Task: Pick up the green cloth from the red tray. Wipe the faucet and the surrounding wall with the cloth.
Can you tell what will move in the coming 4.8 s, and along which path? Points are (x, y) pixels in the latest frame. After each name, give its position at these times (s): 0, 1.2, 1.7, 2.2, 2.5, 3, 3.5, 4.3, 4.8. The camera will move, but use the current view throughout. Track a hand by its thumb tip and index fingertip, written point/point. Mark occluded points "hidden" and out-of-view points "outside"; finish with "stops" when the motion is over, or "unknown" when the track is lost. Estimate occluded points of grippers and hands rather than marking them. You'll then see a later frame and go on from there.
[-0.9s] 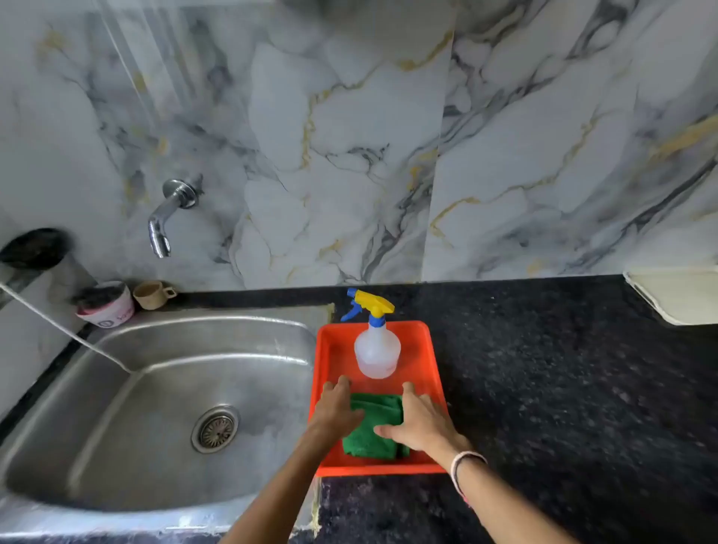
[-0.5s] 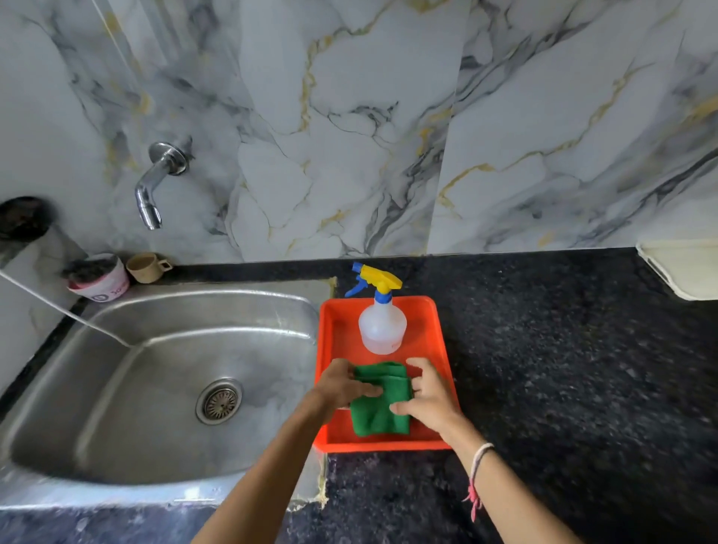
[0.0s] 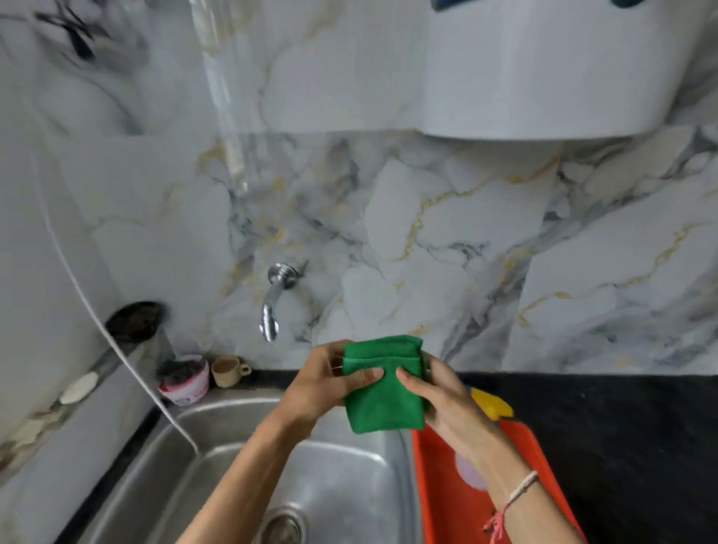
green cloth: (384, 384) (306, 315) (263, 293) (275, 264) (256, 277) (268, 314) (311, 346) (271, 359) (253, 287)
left hand: (381, 370)/(377, 358) (253, 211)/(242, 180) stops
right hand: (389, 373)/(385, 357) (307, 322)/(306, 306) (270, 301)/(261, 299) (277, 279)/(275, 257) (225, 291)/(263, 263) (253, 328)/(247, 316) (325, 324)/(318, 327) (290, 333)/(274, 343) (224, 291)/(260, 271)

